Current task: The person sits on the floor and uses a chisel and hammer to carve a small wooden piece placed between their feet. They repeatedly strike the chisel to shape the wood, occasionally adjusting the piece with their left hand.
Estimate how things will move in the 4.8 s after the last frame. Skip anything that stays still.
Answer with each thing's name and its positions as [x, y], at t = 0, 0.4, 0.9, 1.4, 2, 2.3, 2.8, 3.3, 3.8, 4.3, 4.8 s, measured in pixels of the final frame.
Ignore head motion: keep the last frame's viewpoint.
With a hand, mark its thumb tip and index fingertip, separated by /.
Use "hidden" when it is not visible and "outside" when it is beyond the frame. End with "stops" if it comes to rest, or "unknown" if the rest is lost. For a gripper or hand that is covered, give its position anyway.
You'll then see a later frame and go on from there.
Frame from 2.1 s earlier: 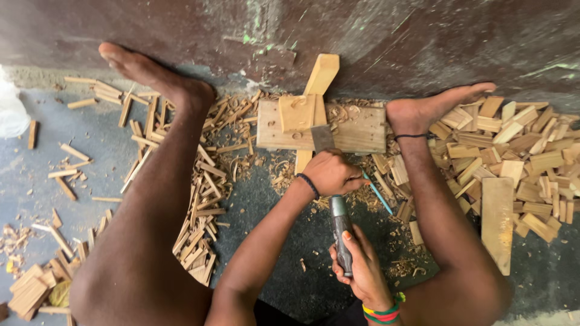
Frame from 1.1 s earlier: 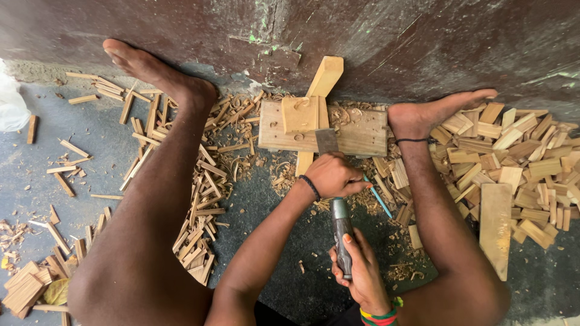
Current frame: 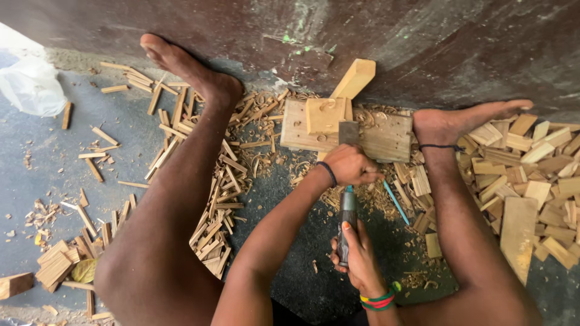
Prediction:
chisel with teal neck and dark handle: [348, 196] [344, 195] [347, 197] [348, 181] [352, 182] [359, 175] [341, 196] [348, 178] [347, 170] [350, 182] [348, 176]
left hand: [381, 182]/[359, 181] [376, 180]/[357, 176] [380, 180]/[371, 176] [379, 164]/[369, 166] [380, 159]/[369, 158] [394, 162]/[391, 159] [375, 171]/[357, 170] [378, 155]/[371, 154] [376, 145]/[364, 148] [374, 161]/[361, 160] [376, 148]/[359, 151]
right hand: [346, 227]/[342, 226] [342, 219]/[339, 225] [342, 223]/[339, 220] [346, 208]/[342, 214] [347, 199]/[341, 199] [361, 199]/[347, 201] [343, 219]/[338, 211] [345, 203]/[342, 207] [347, 196]/[342, 199] [351, 208]/[344, 212] [347, 200]/[344, 205]

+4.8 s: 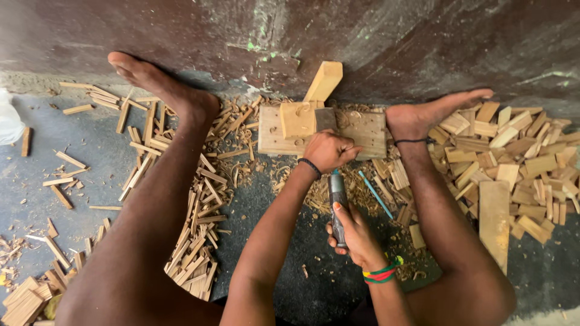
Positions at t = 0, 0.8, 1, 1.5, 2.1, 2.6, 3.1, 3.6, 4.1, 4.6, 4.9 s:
chisel with teal neck and dark handle: [335, 180] [363, 176] [403, 196] [382, 208] [379, 207] [376, 202] [361, 193] [360, 190] [360, 188] [363, 186] [360, 190]
thin wooden strip: [320, 115] [320, 115] [320, 115] [312, 125] [319, 181] outside hidden hidden hidden hidden hidden
heap of thin wooden sticks: [198, 237] [198, 237] [198, 237] [198, 237] [198, 237] [198, 237] [198, 237] [198, 237] [190, 230] [240, 229] [271, 238]
left hand: [360, 149]/[344, 153] [341, 151]/[328, 149] [325, 148]/[305, 131] [297, 137]/[295, 134] [309, 187]/[310, 178] [140, 317]/[123, 300] [113, 87]/[101, 84] [246, 228]/[232, 210] [217, 211]/[183, 194] [295, 214]/[269, 197] [274, 232]/[243, 218]
right hand: [336, 205]/[334, 210] [368, 203]/[349, 202] [397, 217]/[381, 219] [379, 232]/[369, 235] [370, 230]/[363, 229] [364, 221]/[360, 220] [349, 214]/[348, 212] [349, 212]/[349, 212] [347, 210]/[347, 208] [350, 206]/[350, 208] [347, 211]/[348, 214]

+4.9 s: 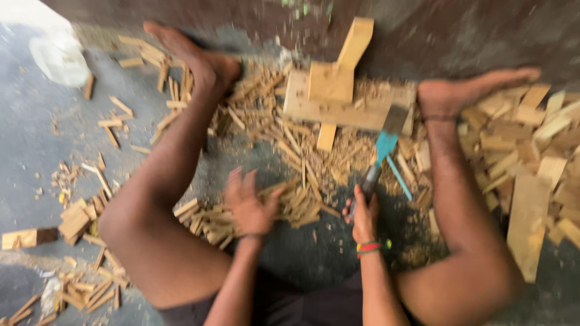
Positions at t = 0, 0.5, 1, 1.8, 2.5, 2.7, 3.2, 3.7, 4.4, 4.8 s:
chisel with teal neck and dark handle: [375, 169] [376, 173] [375, 175] [386, 170] [386, 171] [382, 170] [384, 174] [395, 178] [393, 168] [397, 170]
heap of thin wooden sticks: [276, 197] [304, 188] [318, 194] [310, 190] [318, 193] stops
left hand: [280, 192]/[253, 173] [313, 202]/[291, 183] [237, 194]/[235, 181] [188, 1]/[190, 9] [226, 14]/[220, 15] [231, 21]/[224, 21] [209, 198]/[202, 187] [281, 210]/[276, 202] [295, 218]/[288, 211] [299, 201]/[287, 196]
right hand: [358, 187]/[360, 192] [357, 189]/[360, 191] [359, 192]/[358, 195] [368, 189]/[367, 190] [367, 188]/[366, 188] [366, 189]/[366, 189] [360, 192]/[363, 195] [370, 193]/[372, 197] [368, 186]/[371, 189] [372, 188]/[373, 191]

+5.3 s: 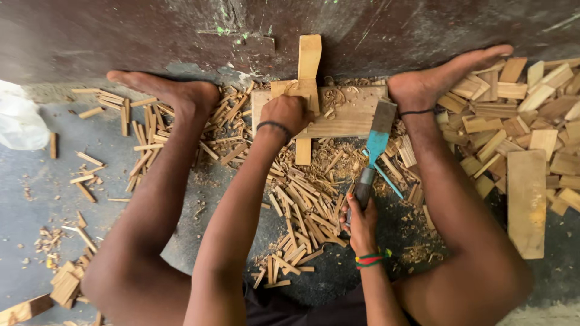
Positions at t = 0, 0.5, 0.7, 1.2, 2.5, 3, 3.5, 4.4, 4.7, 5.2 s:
chisel with teal neck and dark handle: [369, 173] [367, 174] [369, 174] [372, 178] [376, 185] [332, 196] [333, 196] [331, 192] [323, 189] [322, 180]
thin wooden strip: [288, 89] [304, 89] [306, 91] [298, 92] [296, 98] stops
left hand: [314, 112]/[300, 113] [310, 97]/[297, 99] [314, 93]/[300, 95] [298, 102]/[278, 88] [317, 141]/[304, 107] [366, 185]/[353, 176] [364, 178]/[352, 176] [362, 171]/[348, 173] [353, 170]/[346, 168] [350, 163]/[337, 157]
right hand: [349, 195]/[350, 196] [349, 196]/[350, 198] [352, 196]/[352, 199] [363, 200]/[361, 202] [362, 211]/[375, 198] [339, 224]/[345, 203] [343, 222]/[346, 203] [334, 222]/[342, 200] [320, 220]/[335, 197] [316, 207]/[327, 190]

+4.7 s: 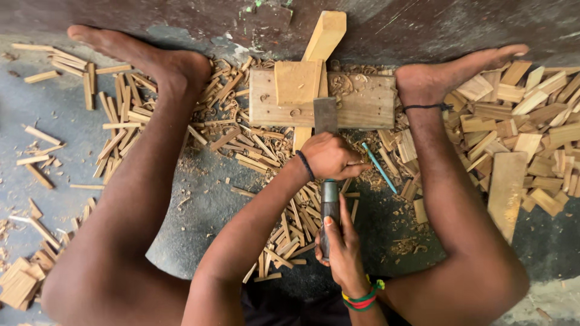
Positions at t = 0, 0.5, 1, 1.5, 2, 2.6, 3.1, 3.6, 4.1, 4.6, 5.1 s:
chisel with teal neck and dark handle: [330, 187] [327, 176] [324, 187] [320, 162] [370, 177] [394, 182] [361, 184] [339, 174] [337, 166] [340, 156] [369, 186]
left hand: [366, 169]/[355, 165] [356, 159]/[342, 151] [362, 177]/[354, 171] [357, 138]/[345, 134] [365, 155]/[359, 141] [314, 114]/[309, 88] [372, 173]/[369, 136] [367, 152]/[358, 148] [367, 147]/[348, 141] [370, 140]/[358, 129] [319, 111]/[310, 84]
right hand: [327, 220]/[341, 194] [323, 206]/[331, 186] [322, 219]/[331, 195] [317, 186]/[326, 168] [372, 207]/[362, 192] [395, 216]/[383, 206] [364, 213]/[370, 189] [344, 205]/[349, 180] [337, 196]/[347, 174] [343, 182]/[340, 164] [357, 215]/[365, 196]

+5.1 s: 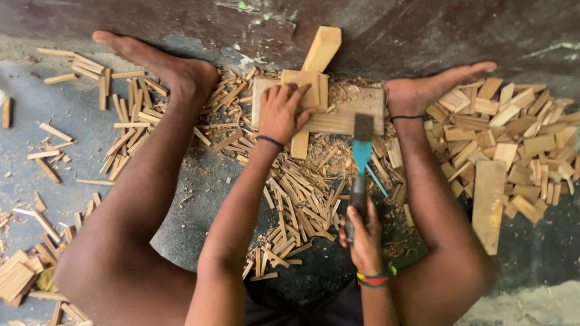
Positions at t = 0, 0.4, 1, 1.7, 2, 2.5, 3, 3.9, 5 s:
chisel with teal neck and dark handle: [360, 182] [357, 172] [354, 175] [354, 173] [351, 174] [353, 175] [341, 179] [329, 183] [323, 150]
left hand: [313, 111]/[305, 86] [312, 110]/[309, 86] [313, 106]/[302, 88] [313, 107]/[309, 85] [316, 104]/[315, 87] [309, 107]/[315, 82] [360, 158]/[349, 130] [354, 163]/[342, 163] [349, 129]/[339, 133]
right hand: [350, 209]/[356, 192] [366, 204]/[343, 192] [339, 206]/[342, 197] [341, 206]/[345, 191] [340, 207]/[344, 194] [346, 206]/[359, 185] [338, 215]/[352, 189] [339, 212]/[340, 191] [318, 180]/[332, 160]

